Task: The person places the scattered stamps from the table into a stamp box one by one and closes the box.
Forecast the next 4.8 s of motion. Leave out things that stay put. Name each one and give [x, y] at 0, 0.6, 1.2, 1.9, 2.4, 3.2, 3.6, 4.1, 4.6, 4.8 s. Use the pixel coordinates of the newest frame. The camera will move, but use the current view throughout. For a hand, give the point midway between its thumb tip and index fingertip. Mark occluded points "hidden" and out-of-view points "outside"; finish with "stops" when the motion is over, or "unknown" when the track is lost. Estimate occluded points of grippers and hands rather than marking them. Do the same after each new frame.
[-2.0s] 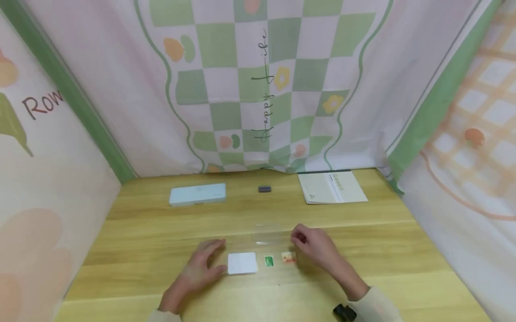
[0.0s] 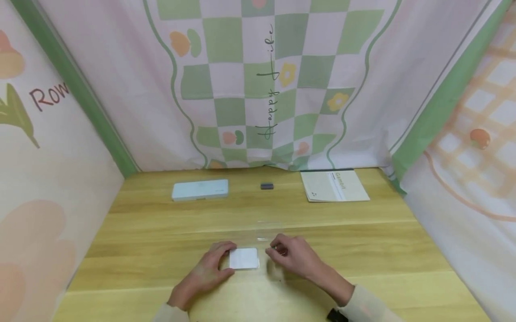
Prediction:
green stamp: [268, 251] [256, 250] [239, 254] [235, 258] stops
right hand: [280, 251] [266, 246] [253, 250] [249, 253] [249, 252] [249, 252] [250, 251] [259, 242] [295, 238] [303, 245]

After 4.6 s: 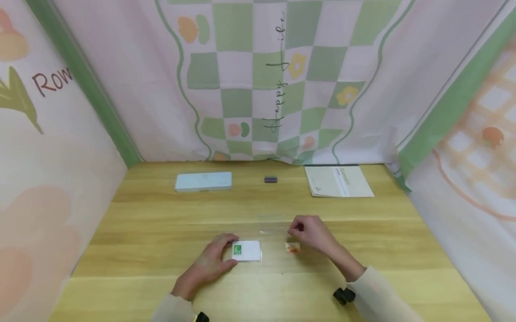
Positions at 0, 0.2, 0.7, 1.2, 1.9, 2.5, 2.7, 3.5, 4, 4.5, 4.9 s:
orange and cream stamp: [293, 248] [293, 248] [293, 247] [294, 244] [294, 242] [293, 240] [292, 241] [291, 240] [290, 238] [283, 240] [274, 243]
right hand: [300, 233] [307, 240] [309, 243] [308, 241] [309, 240] [308, 240] [308, 238] [306, 237] [306, 238] [298, 239] [288, 244]

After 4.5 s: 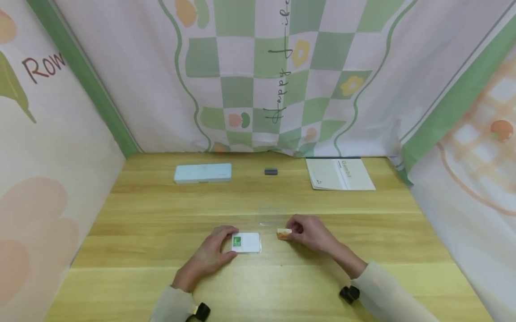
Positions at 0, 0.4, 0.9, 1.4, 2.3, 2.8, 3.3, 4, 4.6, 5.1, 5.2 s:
orange and cream stamp: [284, 234] [275, 237] [255, 242] [251, 241] [250, 242] [250, 242] [250, 241] [250, 241] [250, 241] [253, 240] [255, 239]
right hand: [299, 233] [289, 238] [271, 237] [268, 238] [267, 238] [267, 239] [267, 239] [280, 220] [288, 218] stops

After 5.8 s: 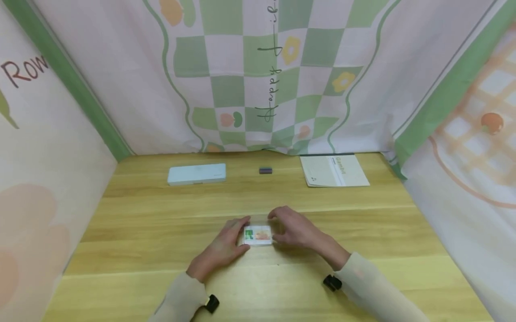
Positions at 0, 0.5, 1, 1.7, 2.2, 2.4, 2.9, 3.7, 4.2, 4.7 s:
green stamp: [249, 234] [250, 234] [249, 233] [249, 234] [250, 234] [250, 234] [249, 234] [249, 234] [251, 232] [254, 224]
orange and cream stamp: [262, 234] [263, 234] [263, 233] [262, 233] [262, 234] [262, 234] [262, 234] [262, 234] [263, 232] [266, 224]
stamp box base with white insert: [258, 236] [258, 236] [258, 236] [258, 235] [258, 235] [258, 236] [258, 235] [257, 237] [259, 234] [262, 226]
clear plastic box lid: [261, 224] [258, 233] [258, 233] [258, 233] [257, 233] [257, 234] [257, 233] [257, 235] [259, 232] [262, 224]
right hand: [282, 228] [275, 235] [274, 235] [274, 237] [274, 237] [274, 238] [274, 238] [274, 239] [274, 234] [278, 226]

